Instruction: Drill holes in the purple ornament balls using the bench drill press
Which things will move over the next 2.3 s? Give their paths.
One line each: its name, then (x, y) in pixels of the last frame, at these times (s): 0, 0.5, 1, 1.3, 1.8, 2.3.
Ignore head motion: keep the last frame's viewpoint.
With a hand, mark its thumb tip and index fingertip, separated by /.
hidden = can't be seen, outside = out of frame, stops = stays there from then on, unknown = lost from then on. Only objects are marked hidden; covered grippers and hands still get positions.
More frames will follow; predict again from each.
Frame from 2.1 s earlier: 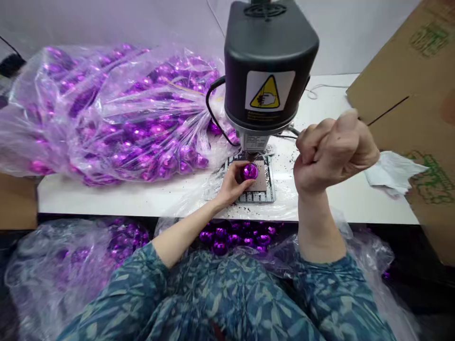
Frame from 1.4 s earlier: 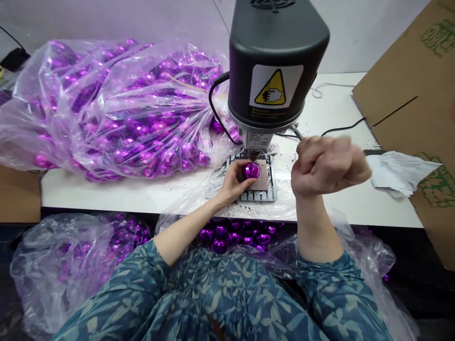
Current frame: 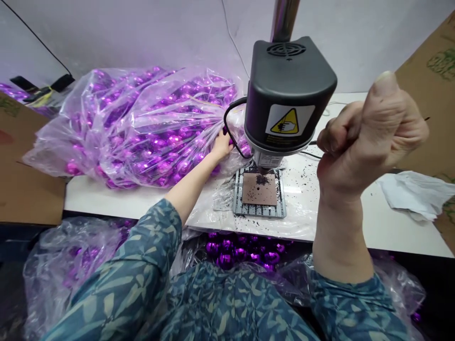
drill press feed lever: (315, 143) (313, 146) (315, 149) (314, 150) (309, 155) (307, 159)
purple ornament ball: hidden (235, 173) (255, 182) (260, 187) stops
right hand: (384, 76)/(351, 144) (389, 83)/(347, 139) (391, 93)/(353, 145) (404, 87)/(353, 146) (364, 147)/(339, 182) (334, 175)/(335, 194)

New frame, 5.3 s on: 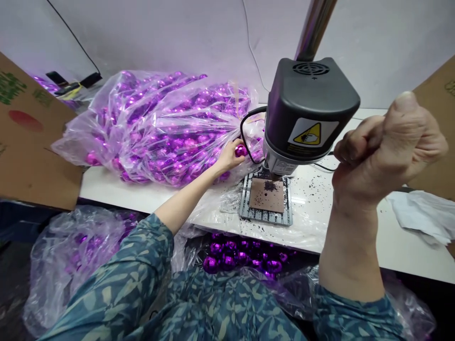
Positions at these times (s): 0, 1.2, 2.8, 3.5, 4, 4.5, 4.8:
drill press feed lever: (332, 153) (332, 162) (328, 165) (328, 161) (330, 162) (331, 164) (332, 165)
purple ornament ball: hidden hidden hidden hidden (238, 154) (251, 184) (257, 185)
right hand: (404, 93)/(373, 149) (412, 112)/(371, 153) (403, 120)/(362, 158) (402, 114)/(365, 156) (408, 116)/(364, 158) (408, 124)/(364, 160) (408, 128)/(366, 157)

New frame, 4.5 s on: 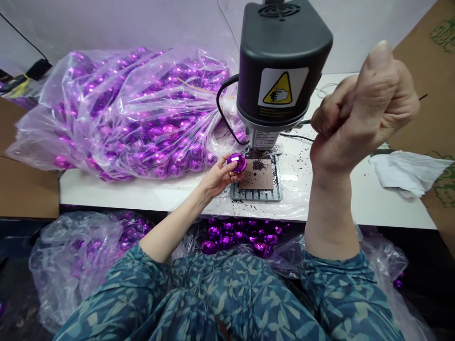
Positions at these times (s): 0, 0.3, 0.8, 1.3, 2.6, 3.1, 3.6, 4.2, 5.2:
purple ornament ball: (237, 164) (245, 164) (256, 170) (257, 170) hidden hidden hidden hidden hidden
purple ornament ball: hidden hidden hidden hidden hidden hidden (225, 139) (247, 165) (256, 169)
left hand: (238, 161)/(236, 157) (250, 169)/(238, 159) (259, 179)/(253, 163) (262, 179)/(251, 164) (247, 229)/(254, 218) unknown
right hand: (386, 50)/(342, 112) (387, 55)/(344, 108) (383, 63)/(339, 108) (379, 76)/(336, 132) (376, 34)/(339, 100) (383, 31)/(346, 102) (384, 42)/(345, 108) (389, 43)/(349, 107) (386, 55)/(345, 111)

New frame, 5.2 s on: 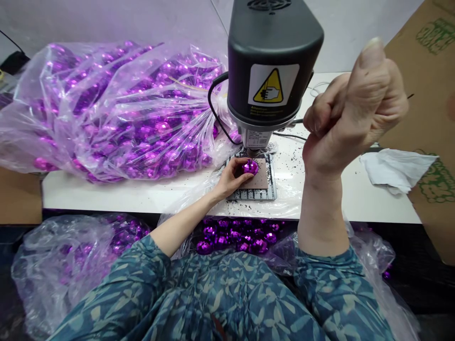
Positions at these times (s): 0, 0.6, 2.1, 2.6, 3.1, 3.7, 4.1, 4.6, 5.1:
purple ornament ball: hidden hidden hidden hidden hidden (230, 162) (230, 168) (243, 167) (251, 170)
left hand: (253, 176)/(248, 162) (254, 179)/(248, 163) (252, 253)/(255, 242) (224, 133)/(227, 130) unknown
right hand: (378, 51)/(337, 110) (370, 91)/(334, 147) (378, 36)/(347, 79) (373, 17)/(341, 90) (383, 19)/(338, 93) (381, 27)/(340, 95) (384, 31)/(340, 100) (386, 35)/(339, 99) (394, 40)/(337, 102)

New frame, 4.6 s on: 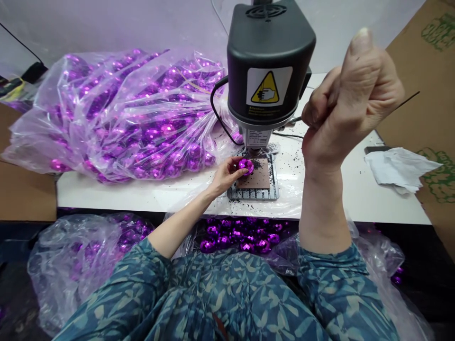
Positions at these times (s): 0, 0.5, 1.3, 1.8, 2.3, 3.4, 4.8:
drill press feed lever: (299, 118) (299, 119) (294, 130) (294, 135) (297, 124) (298, 118) (299, 122)
purple ornament ball: (245, 167) (253, 170) (254, 170) (254, 169) (253, 218) hidden hidden
left hand: (249, 170)/(244, 159) (258, 177)/(252, 162) (258, 177)/(250, 162) (258, 177)/(251, 163) (260, 227)/(256, 212) unknown
right hand: (368, 38)/(334, 98) (376, 43)/(331, 101) (325, 136)/(320, 160) (311, 156)/(311, 171) (360, 49)/(329, 94) (367, 47)/(324, 112) (380, 55)/(330, 119)

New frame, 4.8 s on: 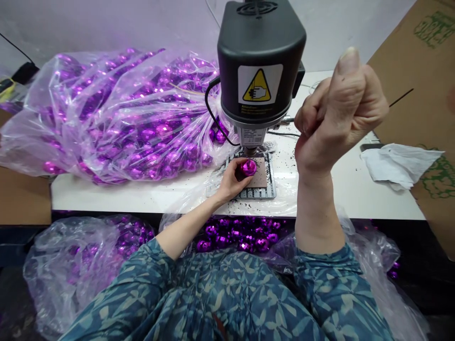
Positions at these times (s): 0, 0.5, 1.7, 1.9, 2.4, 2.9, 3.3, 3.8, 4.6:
drill press feed lever: (291, 120) (289, 122) (290, 131) (293, 123) (290, 120) (290, 116) (290, 118) stops
purple ornament ball: hidden hidden hidden hidden hidden hidden (218, 159) (245, 165) (249, 167)
left hand: (254, 176)/(247, 161) (257, 176)/(247, 162) (256, 174)/(247, 162) (254, 181)/(245, 169) (246, 224)/(252, 222) unknown
right hand: (367, 51)/(322, 116) (357, 73)/(324, 134) (319, 129)/(307, 159) (346, 59)/(313, 115) (351, 40)/(318, 102) (352, 44)/(313, 111) (358, 44)/(317, 108) (391, 47)/(323, 112) (382, 48)/(321, 116)

